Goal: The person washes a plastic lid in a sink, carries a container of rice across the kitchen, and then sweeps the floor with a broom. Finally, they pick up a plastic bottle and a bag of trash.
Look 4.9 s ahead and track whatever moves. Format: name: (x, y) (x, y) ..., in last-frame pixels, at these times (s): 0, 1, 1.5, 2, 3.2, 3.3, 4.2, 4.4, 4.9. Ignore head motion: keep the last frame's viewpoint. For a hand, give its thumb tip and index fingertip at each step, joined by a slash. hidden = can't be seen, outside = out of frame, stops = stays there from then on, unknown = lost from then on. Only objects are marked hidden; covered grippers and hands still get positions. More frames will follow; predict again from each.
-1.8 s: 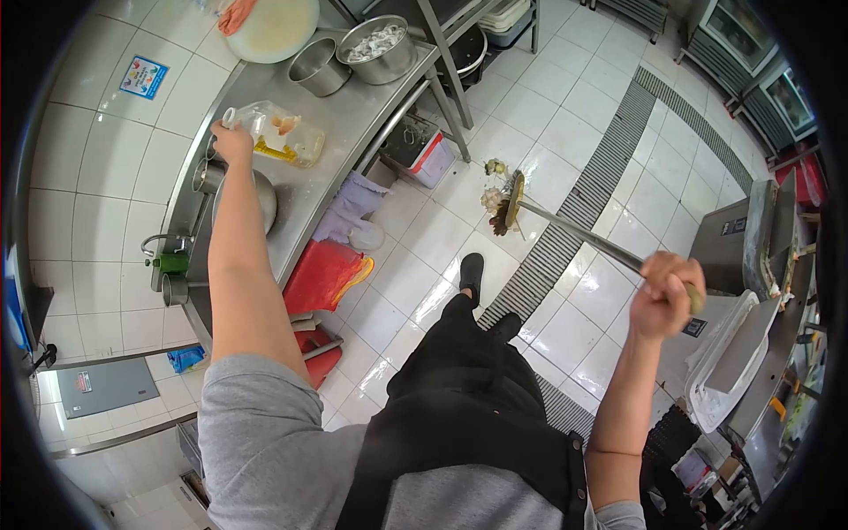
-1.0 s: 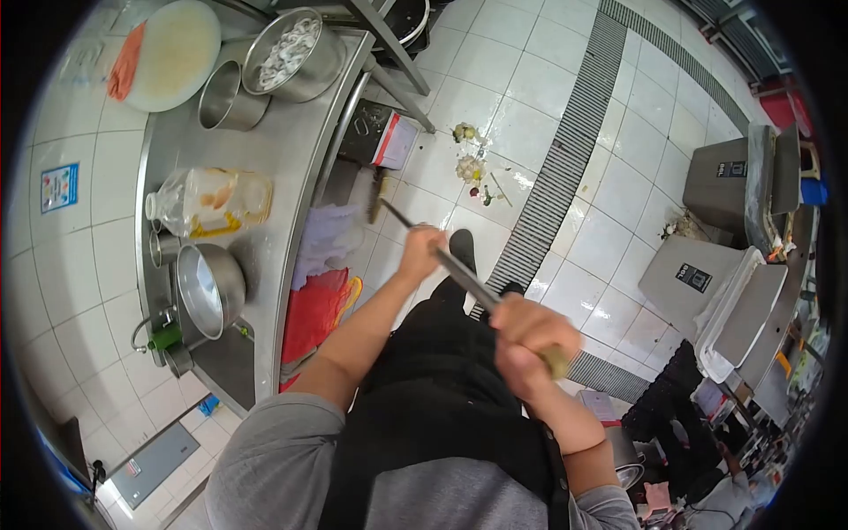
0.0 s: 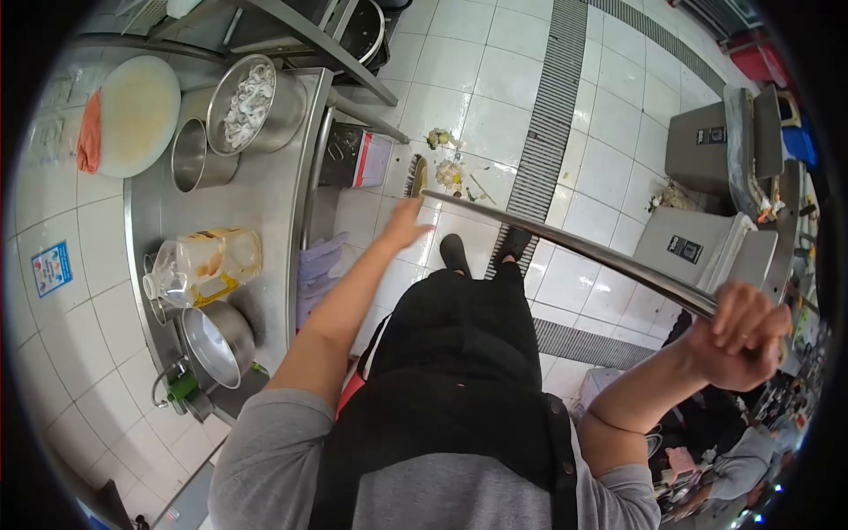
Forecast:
long-handled broom: (543, 232) (561, 164) (550, 158) (543, 108) (500, 494) (487, 500) (440, 458) (432, 442) (446, 498)
square metal tin with red and white label: (356, 158) (357, 152) (351, 161) (373, 196) (529, 417) (541, 416) (572, 396) stops
left hand: (435, 228)/(424, 201) (355, 145)/(349, 153) (332, 152)/(337, 160) (346, 197)/(354, 205) (529, 435)/(537, 433) (540, 437)/(547, 435) (572, 417)/(575, 417) (571, 410)/(578, 407) (499, 423)/(479, 424)
right hand: (770, 338)/(750, 345) (795, 175)/(784, 195) (765, 154)/(755, 176) (690, 52)/(679, 86) outside outside outside outside (451, 519)/(460, 518)

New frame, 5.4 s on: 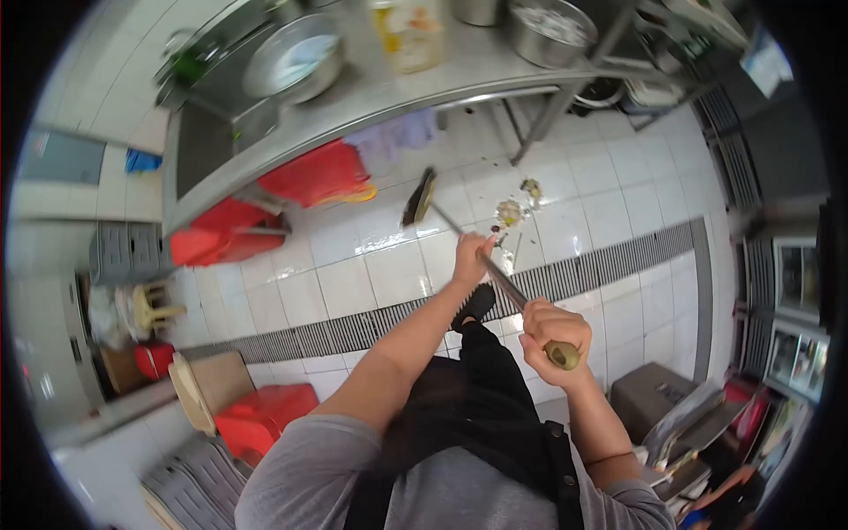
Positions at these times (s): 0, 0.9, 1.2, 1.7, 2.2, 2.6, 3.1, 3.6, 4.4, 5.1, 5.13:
long-handled broom: (485, 260) (514, 193) (515, 175) (529, 219) (526, 174) (516, 173) (548, 187) (527, 212) (538, 192) (526, 216) (533, 225)
left hand: (494, 242)/(483, 251) (500, 222)/(495, 214) (503, 172)/(499, 172) (509, 254)/(508, 257) (510, 186)/(511, 184) (498, 170)/(499, 171) (535, 191)/(531, 189) (503, 230)/(498, 227) (524, 210)/(511, 200) (503, 224)/(494, 219) (510, 231)/(502, 228)
right hand: (526, 336)/(545, 349) (507, 292)/(523, 274) (529, 233)/(535, 215) (520, 336)/(541, 318) (548, 251)/(550, 234) (530, 227)/(537, 217) (554, 259)/(566, 243) (547, 293)/(560, 276) (573, 261)/(578, 243) (588, 282)/(587, 275) (599, 293)/(598, 287)

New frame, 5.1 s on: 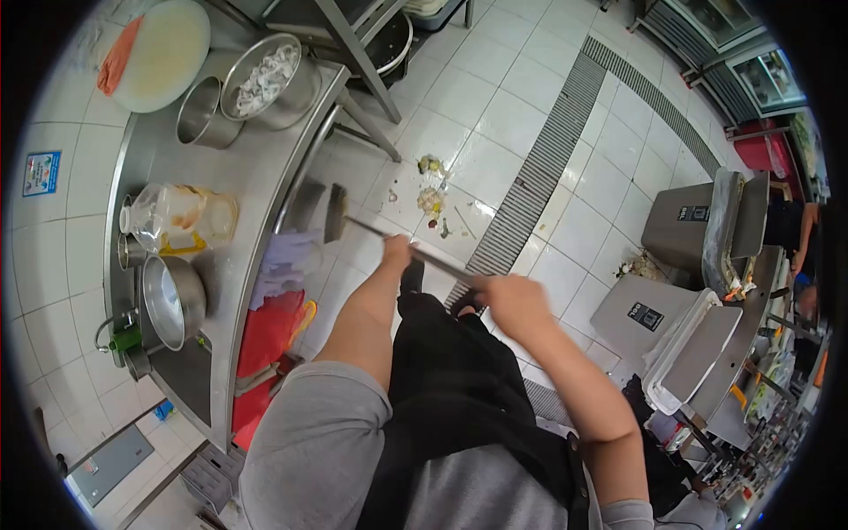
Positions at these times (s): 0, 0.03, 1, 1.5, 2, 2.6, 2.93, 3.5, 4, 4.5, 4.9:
long-handled broom: (411, 248) (422, 251) (501, 143) (429, 120) (469, 140) (496, 128) (487, 182) (578, 288) (525, 247) (490, 213) (507, 124)
left hand: (415, 246)/(405, 249) (425, 247)/(417, 250) (470, 145)/(465, 145) (421, 139)/(418, 137) (486, 179)/(479, 176) (522, 171)/(510, 172) (499, 218)/(487, 212) (564, 271)/(547, 277) (507, 222)/(502, 240) (499, 199)/(489, 218) (511, 146)/(500, 156)
right hand: (485, 297)/(482, 285) (502, 300)/(500, 290) (631, 230)/(624, 197) (481, 131)/(488, 145) (579, 170)/(579, 187) (595, 228)/(592, 210) (545, 279)/(542, 262) (713, 372)/(702, 378) (599, 281)/(630, 288) (697, 271)/(702, 282) (607, 76)/(641, 115)

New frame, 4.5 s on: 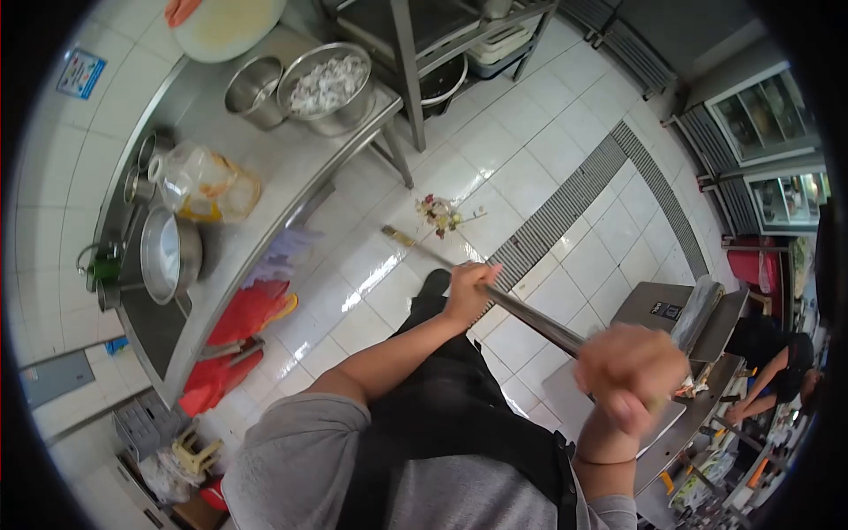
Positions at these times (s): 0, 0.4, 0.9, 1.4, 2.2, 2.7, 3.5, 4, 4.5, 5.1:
long-handled broom: (490, 290) (526, 216) (643, 226) (697, 200) (698, 149) (685, 164) (577, 224) (552, 243) (589, 247) (678, 228)
clear plastic oil bottle with yellow handle: (207, 183) (207, 183) (207, 183) (207, 183) (207, 183) (207, 183) (207, 183) (207, 183) (345, 46) (582, 70)
left hand: (497, 269)/(484, 281) (520, 222)/(509, 228) (600, 232)/(594, 231) (660, 209)/(652, 206) (666, 165)/(664, 165) (660, 179)/(654, 165) (281, 210)/(281, 216) (194, 202)/(191, 202) (315, 28)/(307, 30) (588, 68)/(583, 70)
right hand: (610, 388)/(620, 391) (614, 233)/(626, 265) (733, 285)/(728, 302) (757, 247)/(760, 262) (750, 168)/(757, 178) (749, 179)/(755, 194) (654, 278)/(643, 270) (585, 318)/(591, 315) (608, 332)/(607, 327) (681, 293)/(681, 293)

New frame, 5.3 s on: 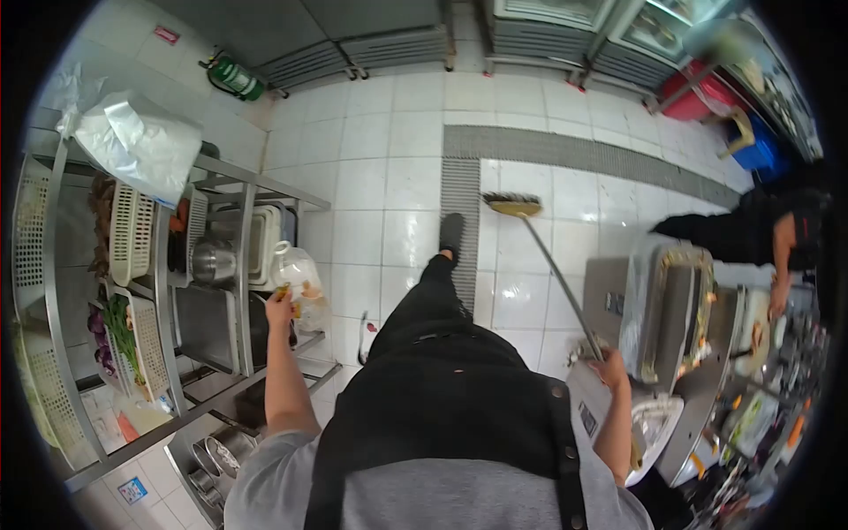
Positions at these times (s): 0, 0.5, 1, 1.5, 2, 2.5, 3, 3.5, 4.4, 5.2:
long-handled broom: (559, 278) (622, 267) (619, 213) (695, 150) (740, 188) (764, 214) (779, 233) (806, 262) (812, 263) (817, 267)
clear plastic oil bottle with yellow handle: (298, 285) (405, 104) (542, 35) (648, 58) (740, 130) (744, 135) (795, 194) (800, 218) (806, 217) (813, 214)
left hand: (291, 290)/(291, 294) (407, 112)/(401, 114) (543, 33)/(538, 31) (652, 60)/(645, 57) (740, 122)/(737, 120) (748, 136)/(746, 136) (795, 191)/(794, 190) (802, 218)/(801, 216) (807, 221)/(807, 220) (815, 216)/(815, 215)
right hand: (591, 364)/(598, 353) (623, 293)/(627, 300) (606, 235)/(607, 244) (699, 165)/(698, 170) (718, 149)/(715, 149) (761, 177)/(759, 178) (787, 219)/(785, 222) (805, 261)/(803, 266) (811, 269)/(812, 271) (816, 270)/(817, 270)

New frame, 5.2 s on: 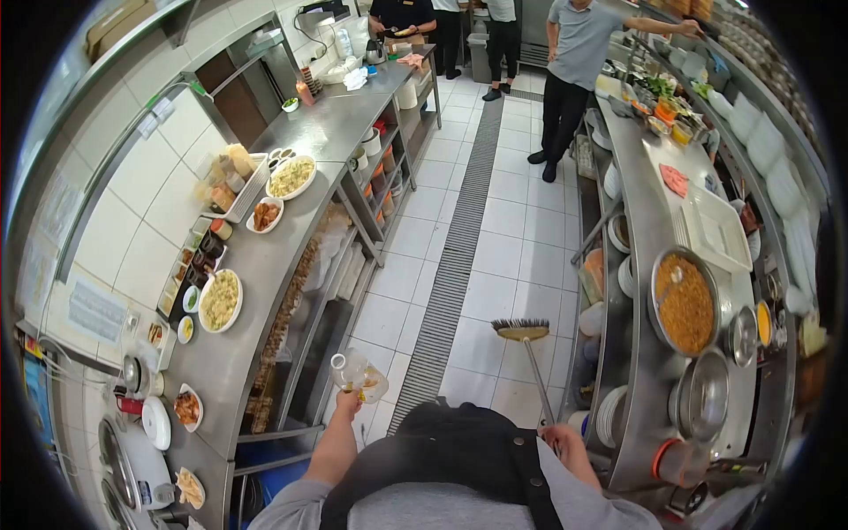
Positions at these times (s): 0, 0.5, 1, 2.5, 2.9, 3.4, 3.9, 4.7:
long-handled broom: (538, 380) (507, 235) (507, 145) (486, 58) (473, 47) (463, 40) (434, 34) (407, 34)
clear plastic oil bottle with yellow handle: (359, 376) (358, 299) (411, 144) (449, 49) (437, 46) (410, 23) (393, 15) (363, 25)
left hand: (358, 390)/(357, 393) (366, 306)/(364, 301) (412, 150)/(408, 154) (454, 51)/(450, 52) (443, 45)/(441, 47) (414, 23)/(411, 25) (397, 14)/(396, 16) (367, 25)/(364, 27)
right hand: (538, 433)/(541, 435) (518, 267)/(523, 269) (525, 164)/(523, 162) (498, 62)/(498, 62) (485, 49)/(486, 49) (478, 39)/(478, 40) (447, 32)/(448, 35) (420, 31)/(420, 32)

